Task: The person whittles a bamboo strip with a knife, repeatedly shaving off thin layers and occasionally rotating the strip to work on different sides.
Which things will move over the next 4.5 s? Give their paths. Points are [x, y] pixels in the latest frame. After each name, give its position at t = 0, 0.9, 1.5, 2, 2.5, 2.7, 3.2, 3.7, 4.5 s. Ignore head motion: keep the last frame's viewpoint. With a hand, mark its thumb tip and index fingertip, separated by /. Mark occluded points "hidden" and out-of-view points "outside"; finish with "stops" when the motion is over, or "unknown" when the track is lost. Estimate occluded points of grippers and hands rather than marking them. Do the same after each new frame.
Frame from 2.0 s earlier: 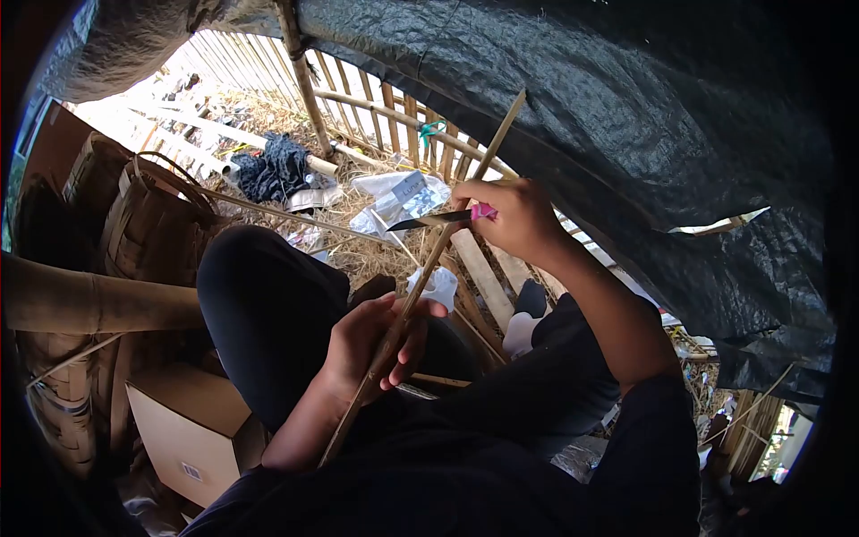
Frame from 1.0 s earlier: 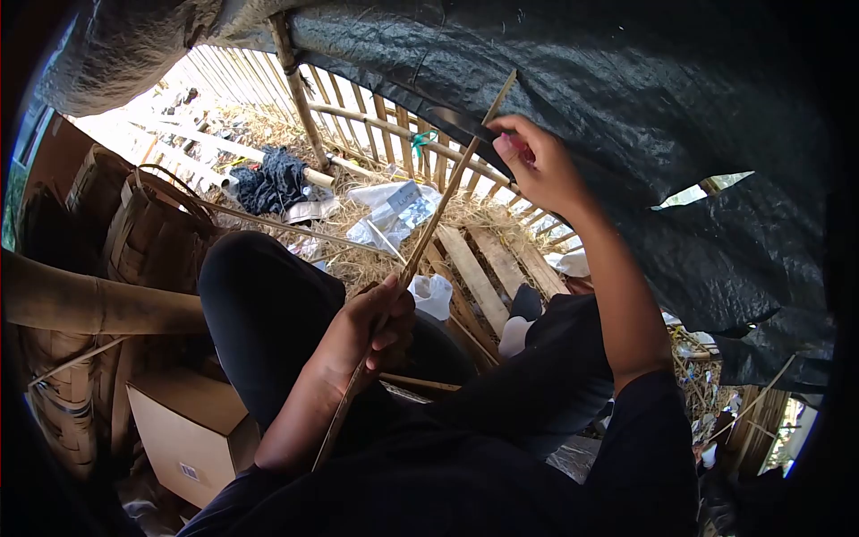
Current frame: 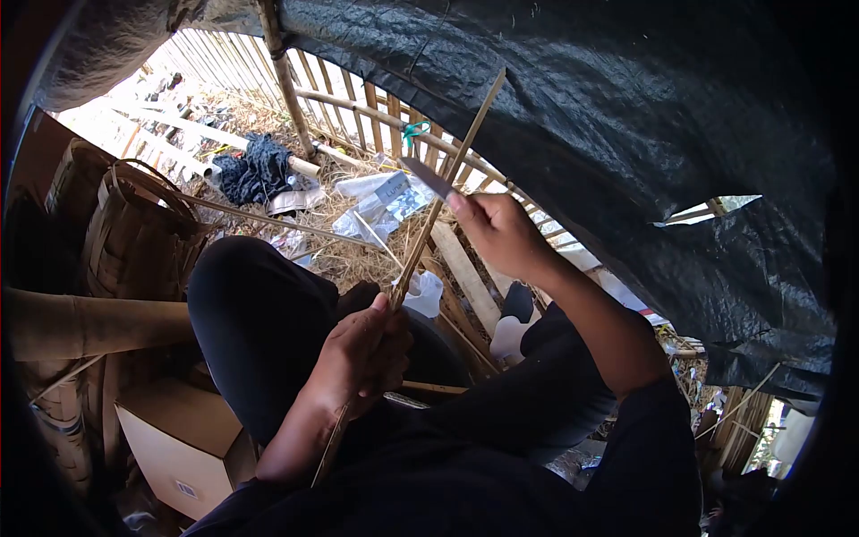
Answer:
long thin bamboo strip: [408, 271] [410, 260] [412, 258] [411, 259] [413, 255] [413, 255] [415, 255] [419, 257] [421, 249]
knife with pink handle: [443, 188] [420, 214] [429, 198] [424, 208] [431, 200] [413, 219] [418, 213] [415, 233] [422, 232]
right hand: [451, 198]/[475, 233] [436, 216]/[463, 254] [443, 201]/[462, 239] [440, 211]/[455, 249] [448, 201]/[460, 241] [432, 222]/[447, 259] [438, 212]/[448, 251] [436, 237]/[451, 272] [448, 251]/[456, 277]

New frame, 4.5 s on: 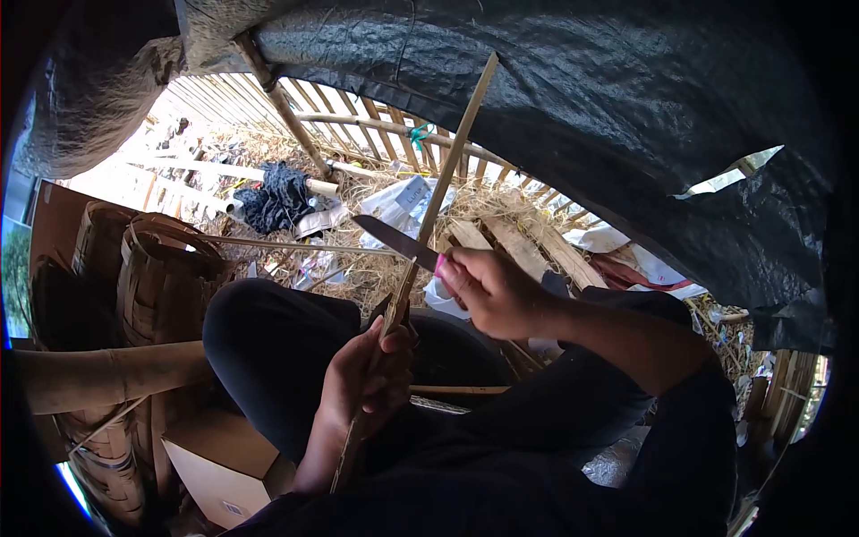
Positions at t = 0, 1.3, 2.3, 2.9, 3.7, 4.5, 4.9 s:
long thin bamboo strip: [413, 267] [410, 265] [414, 264] [417, 269] [416, 274] [395, 286] [395, 284]
knife with pink handle: [412, 250] [402, 260] [483, 176] [466, 188] [419, 284] [412, 248] [407, 261]
right hand: [441, 265]/[456, 290] [426, 281]/[439, 302] [482, 200]/[479, 237] [464, 222]/[461, 254] [445, 287]/[449, 276] [436, 259]/[441, 244] [431, 274]/[440, 263]

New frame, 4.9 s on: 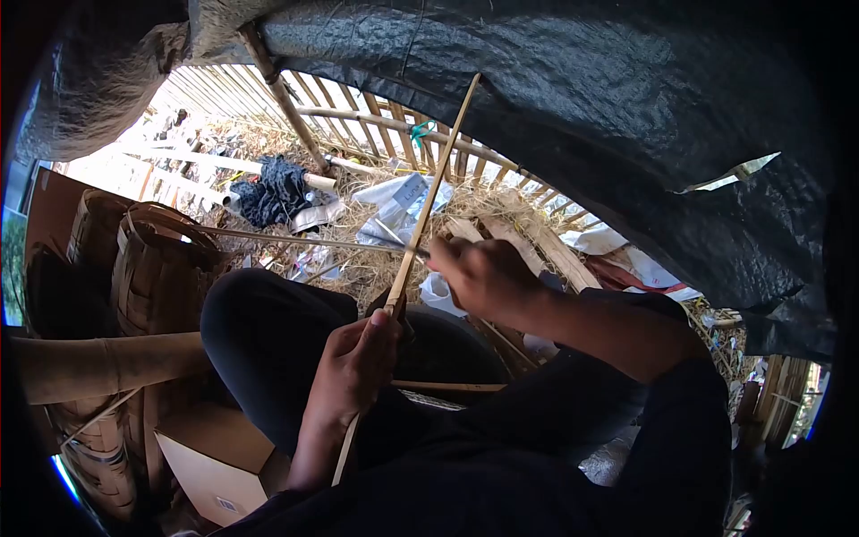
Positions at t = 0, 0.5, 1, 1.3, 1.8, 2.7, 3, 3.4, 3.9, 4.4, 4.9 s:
knife with pink handle: [413, 251] [395, 252] [399, 250] [414, 232] [424, 201] [475, 171] [421, 235] [417, 243] [405, 239] [392, 252] [394, 267]
right hand: [437, 265]/[446, 254] [433, 261]/[440, 251] [443, 253]/[440, 239] [453, 240]/[446, 223] [462, 209]/[459, 198] [479, 172]/[488, 169] [450, 238]/[450, 221] [443, 253]/[447, 233] [434, 253]/[443, 239] [433, 260]/[440, 250] [426, 268]/[438, 255]

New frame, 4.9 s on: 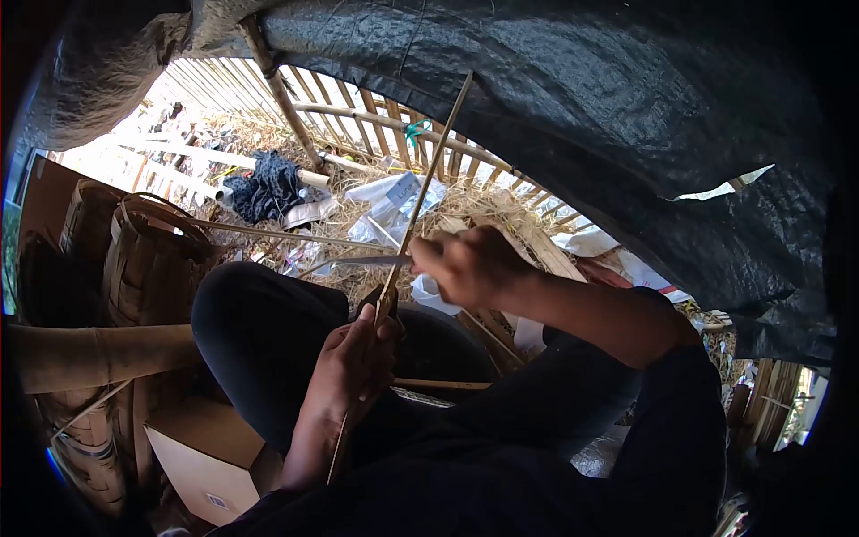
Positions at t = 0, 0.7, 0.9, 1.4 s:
knife with pink handle: [389, 260] [393, 250] [396, 236] [401, 223]
right hand: [421, 263]/[433, 250] [428, 255]/[435, 246] [439, 236]/[435, 228] [434, 224]/[440, 217]

